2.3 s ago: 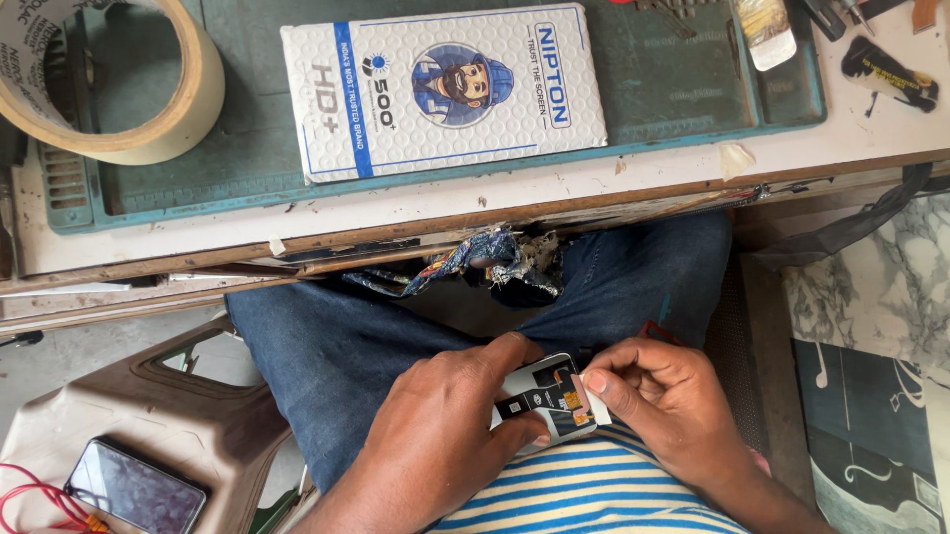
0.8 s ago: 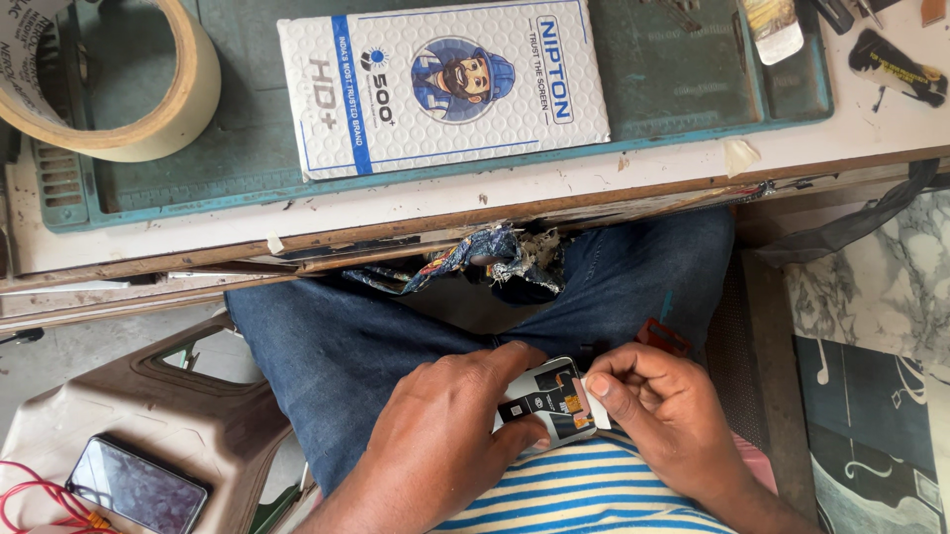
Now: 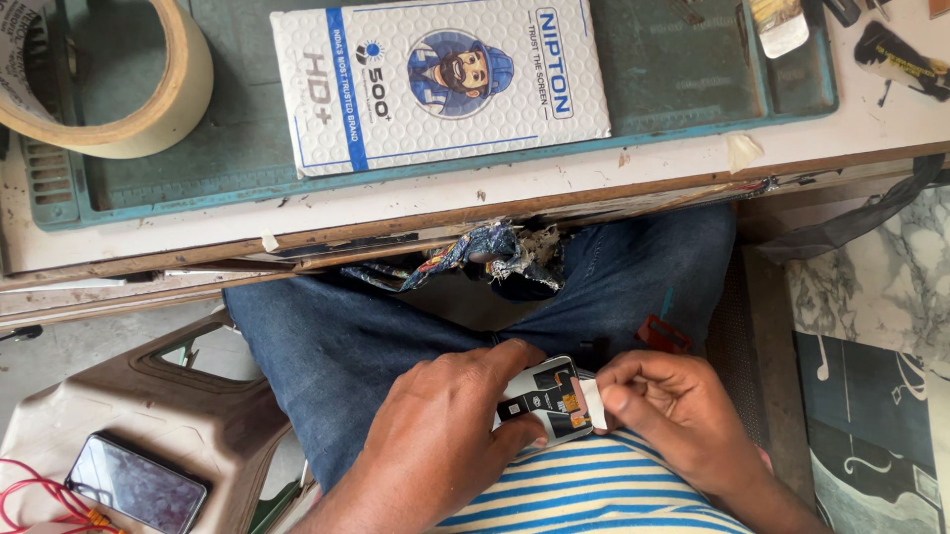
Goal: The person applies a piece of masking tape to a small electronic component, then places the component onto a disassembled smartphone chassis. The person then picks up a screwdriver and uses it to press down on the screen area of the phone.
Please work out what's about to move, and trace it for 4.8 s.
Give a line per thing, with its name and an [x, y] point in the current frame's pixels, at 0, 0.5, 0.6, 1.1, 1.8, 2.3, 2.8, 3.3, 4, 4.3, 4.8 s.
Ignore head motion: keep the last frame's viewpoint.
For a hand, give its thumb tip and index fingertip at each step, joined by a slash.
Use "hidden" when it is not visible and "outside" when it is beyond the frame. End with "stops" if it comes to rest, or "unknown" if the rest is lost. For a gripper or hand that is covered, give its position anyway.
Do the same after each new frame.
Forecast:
right hand: [613, 397]/[598, 400] [604, 400]/[589, 397] [606, 400]/[592, 397] [607, 398]/[594, 395] [603, 401]/[593, 400] [601, 402]/[594, 404] [611, 407]/[594, 405] [609, 417]/[600, 418] [605, 420]/[598, 420] [605, 417]/[596, 415] [604, 424]/[596, 424]

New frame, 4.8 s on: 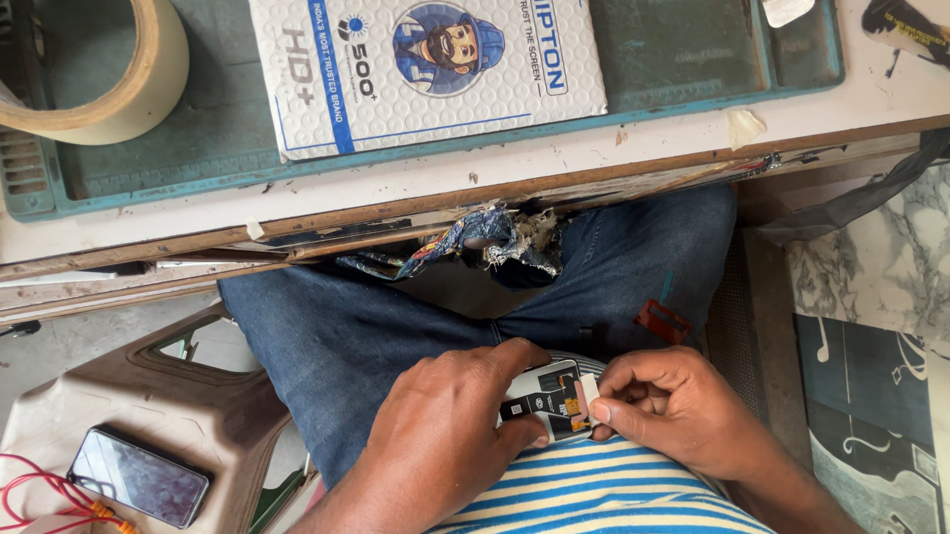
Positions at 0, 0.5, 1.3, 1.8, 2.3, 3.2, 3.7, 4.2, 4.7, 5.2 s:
phone display panel with flex cable: [534, 406] [532, 404] [529, 402] [533, 373] [576, 342] [573, 369] [572, 367] [574, 367] [570, 367] [587, 364]
small strip of masking tape: [591, 398] [590, 395] [586, 392] [609, 352] [610, 253] [573, 284] [564, 281] [563, 286] [576, 282] [613, 273]
left hand: [544, 436]/[544, 363] [543, 434]/[543, 357] [539, 431]/[540, 358] [561, 393]/[544, 326] [613, 331]/[578, 288] [598, 292]/[592, 281] [596, 292]/[587, 280] [599, 298]/[593, 283] [585, 303]/[593, 270] [606, 314]/[595, 314]
right hand: [601, 411]/[592, 412] [603, 407]/[593, 410] [597, 415]/[594, 422] [645, 369]/[621, 359] [653, 317]/[648, 269] [614, 317]/[600, 296] [609, 320]/[598, 302] [610, 321]/[598, 304] [611, 316]/[597, 301] [675, 303]/[656, 263]

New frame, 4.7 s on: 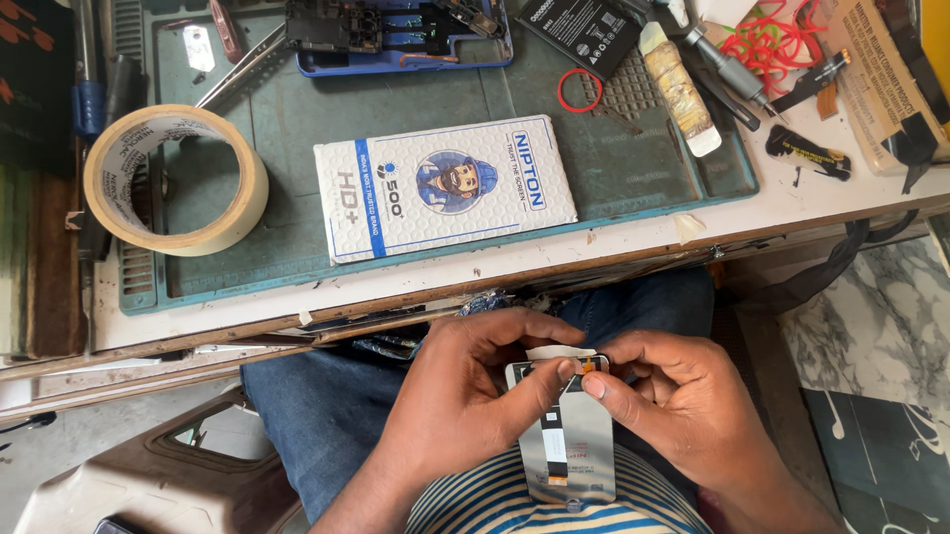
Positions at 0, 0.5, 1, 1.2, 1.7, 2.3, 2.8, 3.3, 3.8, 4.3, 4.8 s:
phone display panel with flex cable: [566, 430] [580, 428] [603, 424] [607, 421] [608, 420] [607, 422] [606, 421] [603, 418] [600, 420] stops
small strip of masking tape: [560, 352] [595, 346] [611, 348] [614, 346] [616, 348] [627, 353] [630, 353] [628, 351] [625, 349] [622, 358] [627, 372]
left hand: [568, 368]/[574, 342] [592, 382]/[584, 383] [627, 373]/[617, 373] [630, 374]/[619, 375] [629, 373]/[617, 377] [629, 375]/[621, 373] [629, 374]/[626, 369] [630, 366]/[627, 361] [625, 368]/[624, 366] [623, 372]/[618, 367] [611, 353]/[603, 382]
right hand: [600, 386]/[588, 374] [650, 370]/[631, 337] [634, 358]/[632, 352] [637, 355]/[632, 352] [639, 353]/[636, 353] [661, 364]/[661, 355] [668, 360]/[665, 357] [671, 363]/[669, 357] [684, 366]/[657, 350] [659, 378]/[635, 351] [660, 393]/[642, 364]

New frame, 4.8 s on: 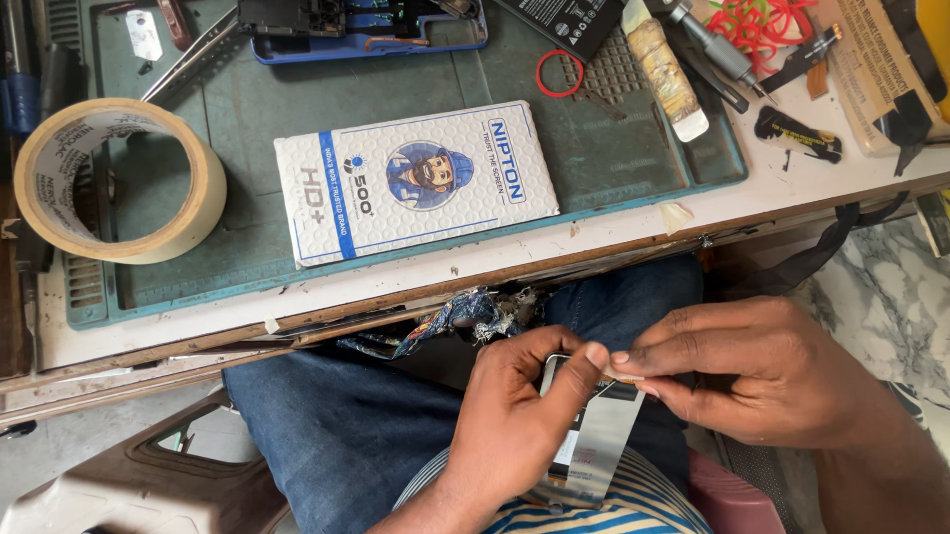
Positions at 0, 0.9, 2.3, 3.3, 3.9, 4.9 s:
small strip of masking tape: [616, 372] [616, 370] [616, 412] [621, 398] [612, 393] [616, 376]
left hand: [600, 354]/[592, 382] [599, 367]/[599, 376] [629, 424]/[619, 401] [626, 408]/[624, 389] [621, 400]/[620, 385] [594, 369]/[603, 380]
right hand: [650, 393]/[631, 363] [621, 383]/[616, 357] [659, 428]/[669, 397] [656, 403]/[673, 379] [650, 406]/[656, 381] [651, 380]/[632, 375]

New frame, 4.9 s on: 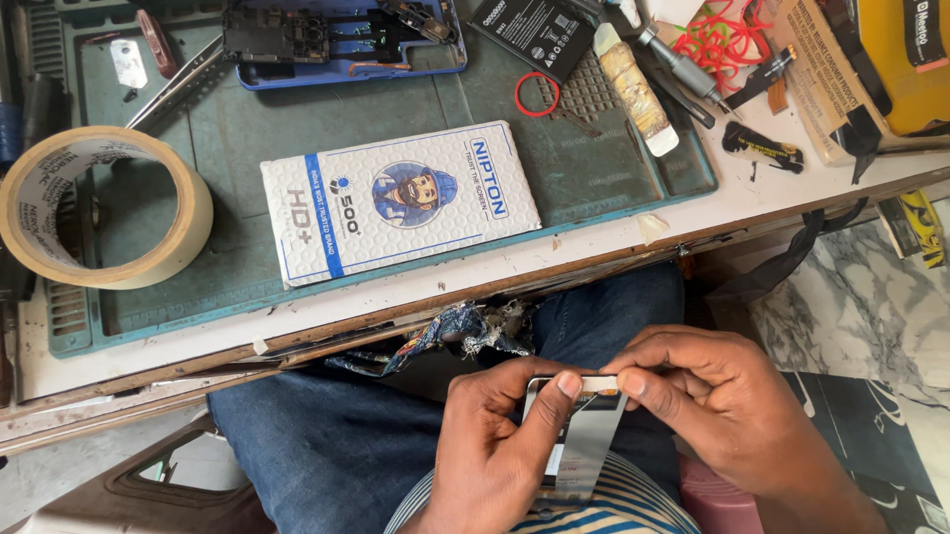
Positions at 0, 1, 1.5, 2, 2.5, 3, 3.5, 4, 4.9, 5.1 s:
small strip of masking tape: [598, 383] [586, 377] [582, 372] [579, 371] [579, 371] [584, 374] [582, 368] [585, 361] [592, 360] [597, 367]
left hand: [576, 377]/[586, 387] [565, 374]/[572, 397] [567, 413]/[576, 380] [565, 388]/[577, 384] [573, 395]/[581, 384] [574, 382]/[581, 379] [574, 385]/[584, 381] [574, 397]/[570, 386] [569, 391]/[564, 385] [573, 399]/[569, 384]
right hand: [633, 386]/[615, 381] [609, 385]/[604, 378] [604, 383]/[603, 368] [602, 381]/[598, 366] [603, 380]/[598, 368] [606, 382]/[600, 368] [608, 379]/[600, 366] [615, 370]/[600, 355] [628, 359]/[607, 352] [637, 373]/[642, 349]

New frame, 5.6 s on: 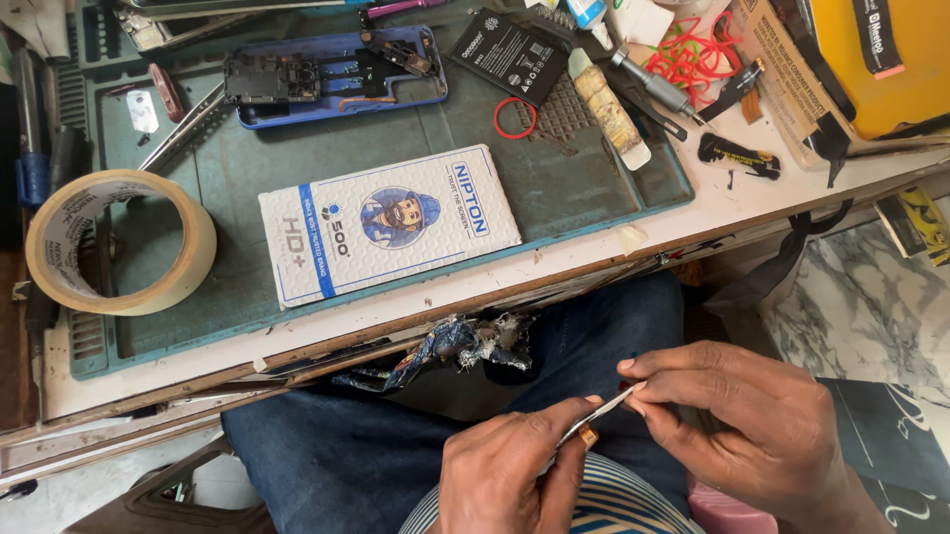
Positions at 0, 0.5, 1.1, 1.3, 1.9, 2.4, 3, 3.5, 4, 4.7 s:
phone display panel with flex cable: [588, 426] [593, 424] [597, 420] [594, 420] [585, 421] [582, 420] [590, 436] [571, 387] [554, 370] [526, 395]
small strip of masking tape: [615, 402] [617, 402] [620, 400] [616, 400] [614, 401] [608, 402] [643, 365] [669, 338] [665, 359] [630, 438]
left hand: [583, 435]/[586, 400] [586, 441]/[589, 406] [589, 437]/[590, 406] [589, 435]/[590, 403] [584, 426]/[588, 399] [588, 431]/[582, 377] [597, 454]/[575, 323] [501, 446]/[509, 385] [468, 375]/[481, 344] [453, 368]/[468, 316]
right hand: [635, 394]/[651, 381] [635, 399]/[643, 387] [641, 404]/[648, 383] [636, 405]/[643, 388] [643, 415]/[648, 386] [633, 413]/[624, 380] [637, 416]/[616, 395] [679, 348]/[661, 328] [672, 364]/[650, 310] [610, 386]/[570, 339]

